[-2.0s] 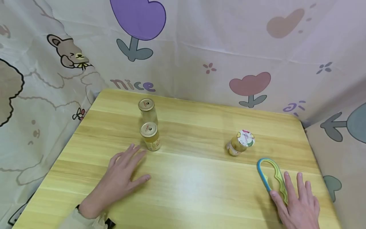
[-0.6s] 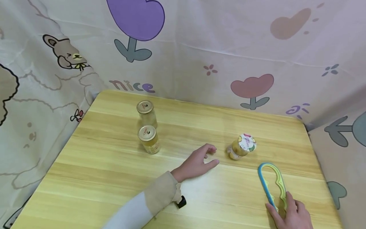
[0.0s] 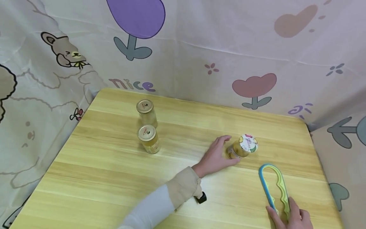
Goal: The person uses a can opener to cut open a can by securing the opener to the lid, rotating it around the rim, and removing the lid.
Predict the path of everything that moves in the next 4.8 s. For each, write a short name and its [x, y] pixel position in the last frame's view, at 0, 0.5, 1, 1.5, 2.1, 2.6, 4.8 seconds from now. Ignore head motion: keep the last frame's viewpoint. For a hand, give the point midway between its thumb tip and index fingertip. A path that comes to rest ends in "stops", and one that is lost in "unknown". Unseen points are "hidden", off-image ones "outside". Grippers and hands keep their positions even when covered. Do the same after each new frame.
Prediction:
blue and green jar opener: [276, 191] [278, 194] [281, 196] [283, 198] [289, 198] [280, 195] hidden
wide glass jar of fruit chunks: [240, 149] [244, 149] [247, 155] [251, 166] [252, 172] [255, 177] [255, 186]
white lid with fruit print: [248, 143] [249, 144] [252, 151] [257, 163] [260, 169] [262, 175] [264, 183]
left hand: [234, 149] [244, 149] [246, 156] [250, 168] [253, 174] [255, 180] [259, 191]
right hand: [279, 205] [281, 212] [289, 215] [288, 214] [299, 216] [291, 210] unknown

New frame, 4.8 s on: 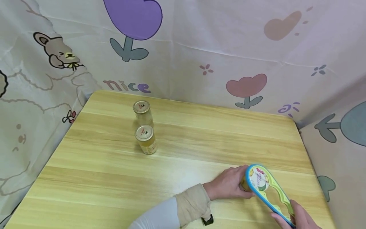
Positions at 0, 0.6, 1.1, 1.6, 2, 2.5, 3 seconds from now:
blue and green jar opener: hidden [271, 198] [272, 198] [274, 198] [275, 198] [277, 195] [284, 194]
wide glass jar of fruit chunks: [250, 182] [247, 184] [246, 190] stops
white lid with fruit print: [259, 178] [257, 182] [256, 188] [256, 190] [256, 191] [257, 191] [262, 188]
left hand: [254, 186] [253, 190] [253, 197] [252, 200] stops

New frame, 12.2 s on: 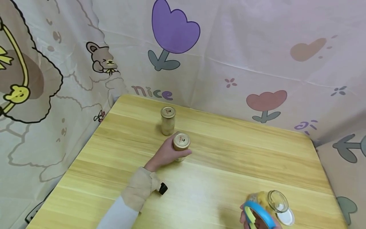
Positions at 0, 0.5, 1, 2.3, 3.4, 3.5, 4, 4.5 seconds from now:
blue and green jar opener: [259, 218] [257, 223] [258, 224] [247, 190] [241, 186] stops
slim glass jar of yellow fruit: [181, 149] [192, 158] [204, 167] [224, 182] stops
gold metal lid: [181, 141] [194, 149] [207, 161] [230, 179] stops
left hand: [186, 148] [198, 157] [211, 170] [232, 188] stops
right hand: [246, 216] [243, 222] [244, 226] [233, 187] [228, 183] stops

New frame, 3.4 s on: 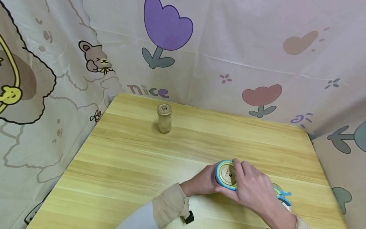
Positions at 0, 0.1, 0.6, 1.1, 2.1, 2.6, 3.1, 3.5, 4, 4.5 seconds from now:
blue and green jar opener: [237, 180] [237, 180] [237, 180] [235, 179] [235, 184] [234, 183] [234, 183] [242, 189] [260, 216] [243, 227]
slim glass jar of yellow fruit: [221, 179] [221, 179] [221, 179] [220, 179] [219, 185] [219, 186] [219, 185] [218, 185] [221, 185] [223, 184]
gold metal lid: [228, 174] [228, 174] [228, 174] [226, 175] [225, 182] [224, 183] [223, 183] [232, 189] [250, 212] [241, 225]
left hand: [230, 180] [230, 180] [230, 180] [229, 182] [225, 193] [225, 193] [225, 194] [228, 195] [226, 195] [228, 193]
right hand: [224, 178] [224, 178] [224, 178] [222, 178] [219, 187] [219, 187] [218, 188] [227, 194] [240, 217] [233, 227]

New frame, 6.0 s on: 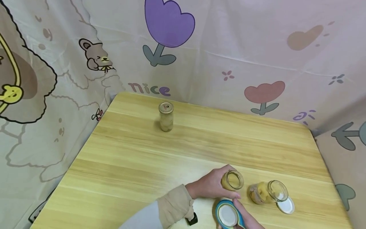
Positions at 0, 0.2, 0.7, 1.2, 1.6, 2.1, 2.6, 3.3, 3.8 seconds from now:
gold metal lid: [228, 215] [228, 213] [226, 212] [225, 213] [221, 211] stops
left hand: [237, 189] [238, 188] [238, 188] [238, 188] [238, 188] [238, 188] [238, 188] [228, 180] [191, 134]
right hand: [224, 208] [223, 208] [223, 209] [226, 214] [228, 218] [228, 218] [229, 215] [231, 218] [231, 219]

